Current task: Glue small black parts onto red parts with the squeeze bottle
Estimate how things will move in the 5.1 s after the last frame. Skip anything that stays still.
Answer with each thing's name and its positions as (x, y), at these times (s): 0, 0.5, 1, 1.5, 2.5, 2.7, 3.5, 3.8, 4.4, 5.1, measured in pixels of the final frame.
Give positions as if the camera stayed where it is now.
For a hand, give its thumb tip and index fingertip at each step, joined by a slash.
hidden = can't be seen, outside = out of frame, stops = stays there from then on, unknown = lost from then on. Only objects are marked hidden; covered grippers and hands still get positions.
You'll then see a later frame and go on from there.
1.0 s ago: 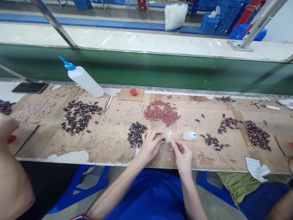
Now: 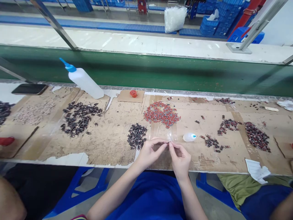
small squeeze bottle with blue tip: (189, 137) (189, 137) (189, 137) (188, 144) (178, 142) (179, 142) (191, 139) (187, 139) stops
small black part: (169, 143) (178, 149) hidden hidden hidden hidden hidden hidden hidden hidden
small red part: (169, 142) (179, 149) hidden hidden hidden hidden hidden hidden hidden hidden
left hand: (166, 144)/(170, 144) (174, 150)/(176, 141) (146, 138)/(147, 139) (162, 145)/(164, 143) (160, 144)/(162, 143) (160, 144)/(162, 143) (161, 137)/(164, 139) (166, 126)/(168, 126) (170, 140)/(173, 142) (165, 142)/(168, 143)
right hand: (169, 145)/(168, 145) (181, 150)/(180, 147) (185, 139)/(193, 134) (184, 145)/(187, 142) (178, 138)/(177, 143) (178, 138)/(177, 142) (184, 141)/(195, 141) (180, 140)/(194, 139) (172, 147)/(171, 142) (172, 145)/(172, 144)

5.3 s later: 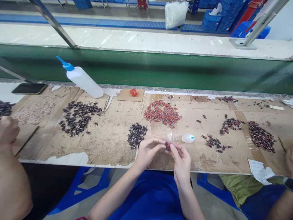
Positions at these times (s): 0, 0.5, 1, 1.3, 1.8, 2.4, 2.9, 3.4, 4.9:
small squeeze bottle with blue tip: (188, 139) (188, 139) (188, 139) (188, 139) (188, 139) (192, 143) (191, 144) (180, 142) (190, 139)
small black part: (167, 145) (166, 146) (170, 145) (170, 144) (199, 145) hidden hidden hidden hidden
small red part: (169, 145) (167, 145) (171, 144) (170, 144) (199, 145) hidden hidden hidden hidden
left hand: (166, 143)/(165, 145) (165, 147)/(167, 149) (169, 146)/(170, 144) (169, 146)/(168, 142) (159, 138)/(160, 135) (148, 129)/(150, 130) (162, 143)/(165, 141) (161, 142)/(163, 141) (163, 134)/(165, 133)
right hand: (171, 145)/(170, 145) (168, 146)/(168, 145) (171, 147)/(172, 145) (172, 147)/(171, 145) (200, 147)/(204, 143) (185, 145)/(191, 142) (189, 141)/(189, 142) (177, 138)/(177, 141) (184, 139)/(196, 141)

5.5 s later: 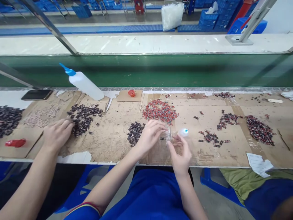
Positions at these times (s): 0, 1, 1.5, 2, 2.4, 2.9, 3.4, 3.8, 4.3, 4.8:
small squeeze bottle with blue tip: (183, 133) (183, 133) (183, 133) (183, 133) (183, 133) (186, 134) (191, 141) (181, 140) stops
small black part: (162, 139) (163, 140) (166, 141) (169, 144) (198, 135) hidden hidden hidden hidden hidden
small red part: (167, 131) (165, 140) (167, 141) (170, 143) (199, 135) hidden hidden hidden hidden hidden
left hand: (164, 129)/(166, 130) (163, 140)/(165, 141) (165, 143)/(168, 142) (167, 146)/(170, 144) (156, 133)/(164, 129) (147, 126)/(154, 127) (161, 143)/(164, 140) stops
right hand: (170, 142)/(176, 135) (165, 141)/(165, 141) (167, 142)/(166, 140) (171, 146)/(171, 141) (197, 141)/(198, 136) (179, 135)/(185, 133) (190, 138)/(190, 138) (180, 136)/(180, 139) stops

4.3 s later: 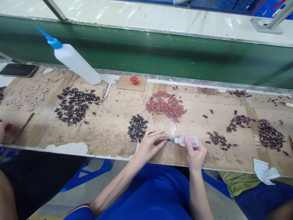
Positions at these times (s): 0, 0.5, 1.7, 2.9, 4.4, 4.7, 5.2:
small squeeze bottle with blue tip: (186, 141) (187, 141) (194, 133) (194, 133) (194, 133) (194, 133) (200, 138)
small black part: (168, 140) (168, 139) (167, 139) (170, 142) (176, 146) hidden hidden
left hand: (165, 140)/(168, 138) (165, 140)/(167, 140) (172, 121)/(174, 122) (168, 141)/(170, 142) (176, 150)/(177, 143) (150, 127)/(153, 124) (160, 129)/(165, 128)
right hand: (185, 138)/(184, 139) (186, 137)/(184, 139) (186, 135)/(202, 132) (178, 144)/(175, 143) (181, 149)/(178, 146) (200, 142)/(208, 135) (191, 140)/(199, 138)

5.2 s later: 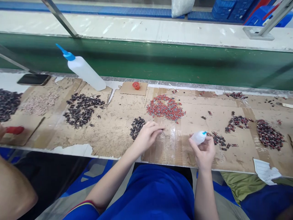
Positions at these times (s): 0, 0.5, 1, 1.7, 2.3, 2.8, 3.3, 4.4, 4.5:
small squeeze bottle with blue tip: (198, 138) (194, 144) (182, 141) (181, 141) (193, 141) (190, 136) (187, 132) stops
small black part: (164, 130) (164, 140) stops
left hand: (160, 130)/(165, 129) (164, 144)/(164, 139) (163, 140)/(166, 137) (163, 140)/(166, 138) (164, 141)/(166, 139) (169, 120)/(170, 121) (164, 118)/(167, 119) (164, 141)/(166, 141) (163, 140)/(166, 141)
right hand: (189, 139)/(198, 138) (193, 140)/(191, 143) (180, 137)/(179, 140) (179, 137)/(179, 139) (190, 138)/(190, 140) unknown

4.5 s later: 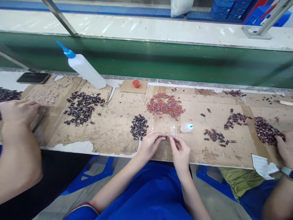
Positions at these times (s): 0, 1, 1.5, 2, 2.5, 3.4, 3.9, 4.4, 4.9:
small squeeze bottle with blue tip: (187, 128) (187, 128) (187, 128) (187, 128) (190, 130) (186, 133) (183, 132) (183, 133) (193, 133)
small black part: (166, 137) (170, 137) (171, 138) (202, 136) hidden hidden hidden hidden hidden
small red part: (169, 136) (171, 137) (172, 137) (202, 136) hidden hidden hidden hidden hidden
left hand: (164, 137)/(166, 137) (168, 138)/(171, 138) (169, 139)/(172, 138) (164, 133)/(167, 126) (151, 126)/(155, 128) (164, 133)/(165, 129) (164, 134)/(165, 127) (164, 134)/(165, 129) (164, 133)/(165, 130)
right hand: (170, 138)/(169, 137) (171, 139)/(170, 139) (172, 140)/(171, 139) (199, 140)/(202, 137) (182, 130)/(189, 128) (184, 130)/(183, 133) (181, 129)/(181, 134) (182, 129)/(181, 133) (193, 130)/(192, 132)

